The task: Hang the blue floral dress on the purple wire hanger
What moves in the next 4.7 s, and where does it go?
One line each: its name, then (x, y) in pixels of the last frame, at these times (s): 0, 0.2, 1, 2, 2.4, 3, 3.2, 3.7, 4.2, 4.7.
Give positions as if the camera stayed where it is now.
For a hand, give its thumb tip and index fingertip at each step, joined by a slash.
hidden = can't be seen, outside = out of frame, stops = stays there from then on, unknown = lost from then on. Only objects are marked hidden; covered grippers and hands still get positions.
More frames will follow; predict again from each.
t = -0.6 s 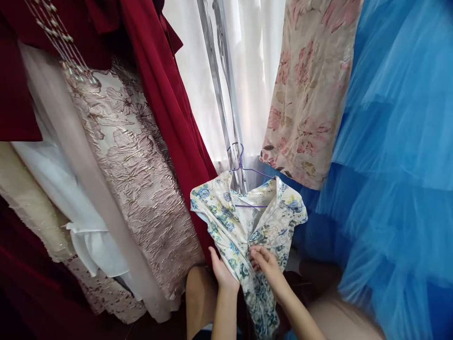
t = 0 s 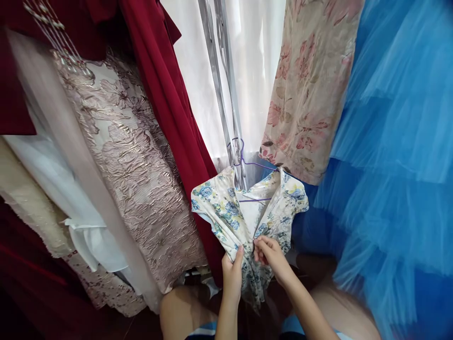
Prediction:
blue floral dress: (251, 236) (248, 240) (255, 230) (253, 222) (250, 223) (246, 216) (250, 220) (272, 220) (271, 217) (277, 232)
left hand: (242, 246)/(240, 240) (234, 250)/(215, 243) (250, 249)/(250, 246) (251, 232)/(252, 229) (241, 178)/(244, 181) (189, 173)/(192, 175) (189, 198)/(193, 201) (235, 216)/(238, 219) (268, 216)/(275, 217) (273, 214)/(273, 226)
right hand: (254, 240)/(257, 250) (254, 246)/(255, 256) (244, 243)/(245, 254) (246, 177)/(243, 182) (246, 182)/(244, 188) (245, 219)/(244, 227) (249, 230)/(248, 239) (247, 246)/(246, 219) (253, 246)/(246, 236) (279, 234)/(280, 236)

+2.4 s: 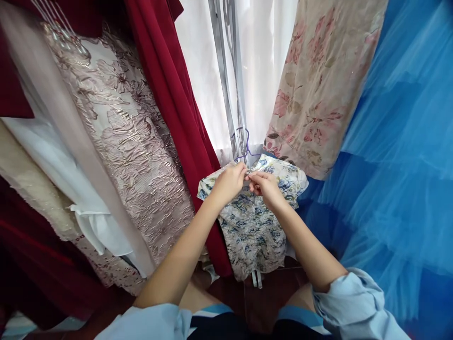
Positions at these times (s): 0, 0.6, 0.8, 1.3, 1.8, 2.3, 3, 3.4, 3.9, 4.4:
blue floral dress: (253, 215) (249, 209) (253, 213) (276, 213) (275, 211) (280, 226) (278, 245) (246, 234) (233, 232) (245, 229)
purple wire hanger: (246, 158) (246, 158) (246, 158) (246, 158) (246, 158) (246, 158) (246, 158) (246, 158) (250, 170) (254, 170)
left hand: (245, 170)/(248, 173) (192, 163)/(195, 166) (192, 188)/(195, 191) (237, 208)/(241, 211) (272, 210)/(279, 211) (276, 207)/(276, 219) (249, 235)/(242, 241) (194, 210)/(194, 213) (212, 178)/(212, 181) (215, 178)/(222, 174)
right hand: (250, 174)/(248, 180) (248, 211)/(247, 219) (251, 222)/(250, 231) (248, 238)/(249, 212) (255, 239)/(248, 228) (281, 228)/(282, 230) (292, 200)/(296, 206) (261, 183)/(259, 184) (256, 198)/(255, 200) (266, 189)/(261, 187)

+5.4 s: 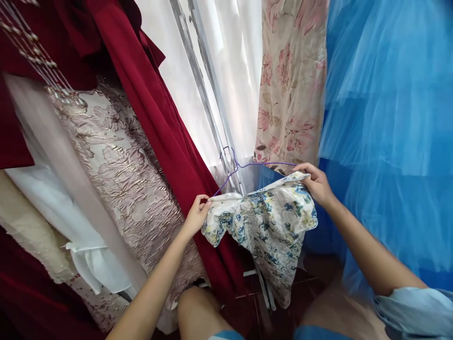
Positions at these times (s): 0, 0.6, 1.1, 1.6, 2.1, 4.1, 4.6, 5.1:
blue floral dress: (268, 227) (261, 230) (257, 226) (250, 229) (254, 237) (232, 253) (229, 247) (232, 253)
purple wire hanger: (244, 178) (242, 179) (239, 179) (231, 176) (238, 179) hidden hidden (228, 191)
left hand: (212, 202)/(209, 200) (199, 214)/(206, 205) (199, 208)/(200, 203) (192, 208)/(196, 199) (195, 199)/(198, 198) unknown

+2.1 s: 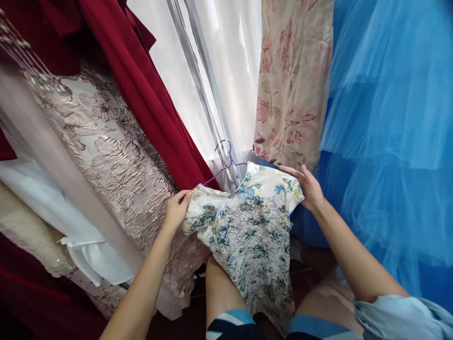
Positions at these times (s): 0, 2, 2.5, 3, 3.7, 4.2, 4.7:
blue floral dress: (251, 231) (229, 247) (226, 242) (229, 247) (238, 227) (234, 224) (231, 226)
purple wire hanger: (235, 174) hidden hidden (225, 186) stops
right hand: (295, 168)/(277, 173) (263, 270)/(256, 269) (241, 238)/(244, 245) (247, 248)/(251, 258) (241, 246)/(248, 261) (224, 183)/(223, 190) (224, 188)/(226, 195)

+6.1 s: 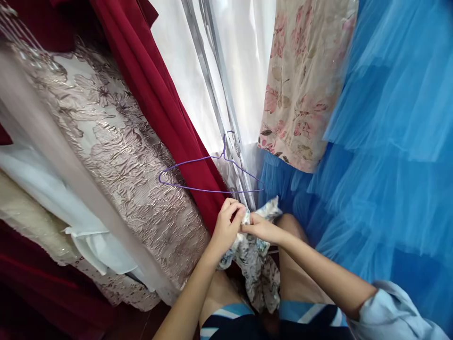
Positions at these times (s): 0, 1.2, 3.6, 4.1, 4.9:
blue floral dress: (253, 253) (227, 227) (229, 235) (239, 230) (244, 224)
purple wire hanger: (216, 174) (234, 174) hidden hidden (244, 173)
left hand: (244, 209)/(245, 211) (181, 188)/(187, 182) unknown
right hand: (240, 230)/(240, 230) (260, 194)/(266, 197) (240, 276)/(246, 249) (268, 265)/(260, 256) (254, 239)/(252, 239)

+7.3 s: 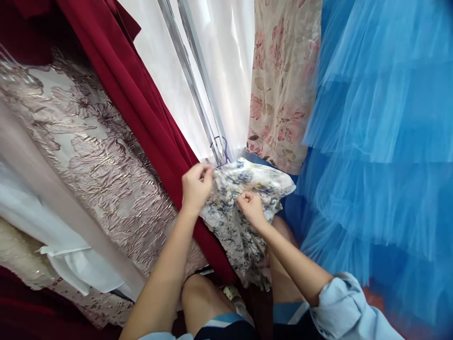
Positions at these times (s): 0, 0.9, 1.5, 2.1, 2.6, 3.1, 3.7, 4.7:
blue floral dress: (244, 208) (240, 218) (253, 215) (258, 227) (263, 260) (254, 295) (266, 276) (234, 240)
purple wire hanger: (225, 161) (225, 161) (225, 161) (225, 161) (225, 161) (225, 161) (225, 161) (231, 181)
left hand: (214, 172)/(216, 174) (175, 174)/(178, 175) (237, 224)/(240, 228) (235, 218)/(240, 221) (249, 233)/(253, 238) (258, 250)/(260, 251) (241, 269)/(239, 279) (190, 200)/(199, 197)
right hand: (238, 201)/(241, 207) (233, 212)/(235, 215) (245, 230)/(249, 221) (282, 187)/(277, 189) (275, 262)/(285, 244) (250, 265)/(251, 272) (279, 224)/(277, 237) (248, 192)/(249, 196)

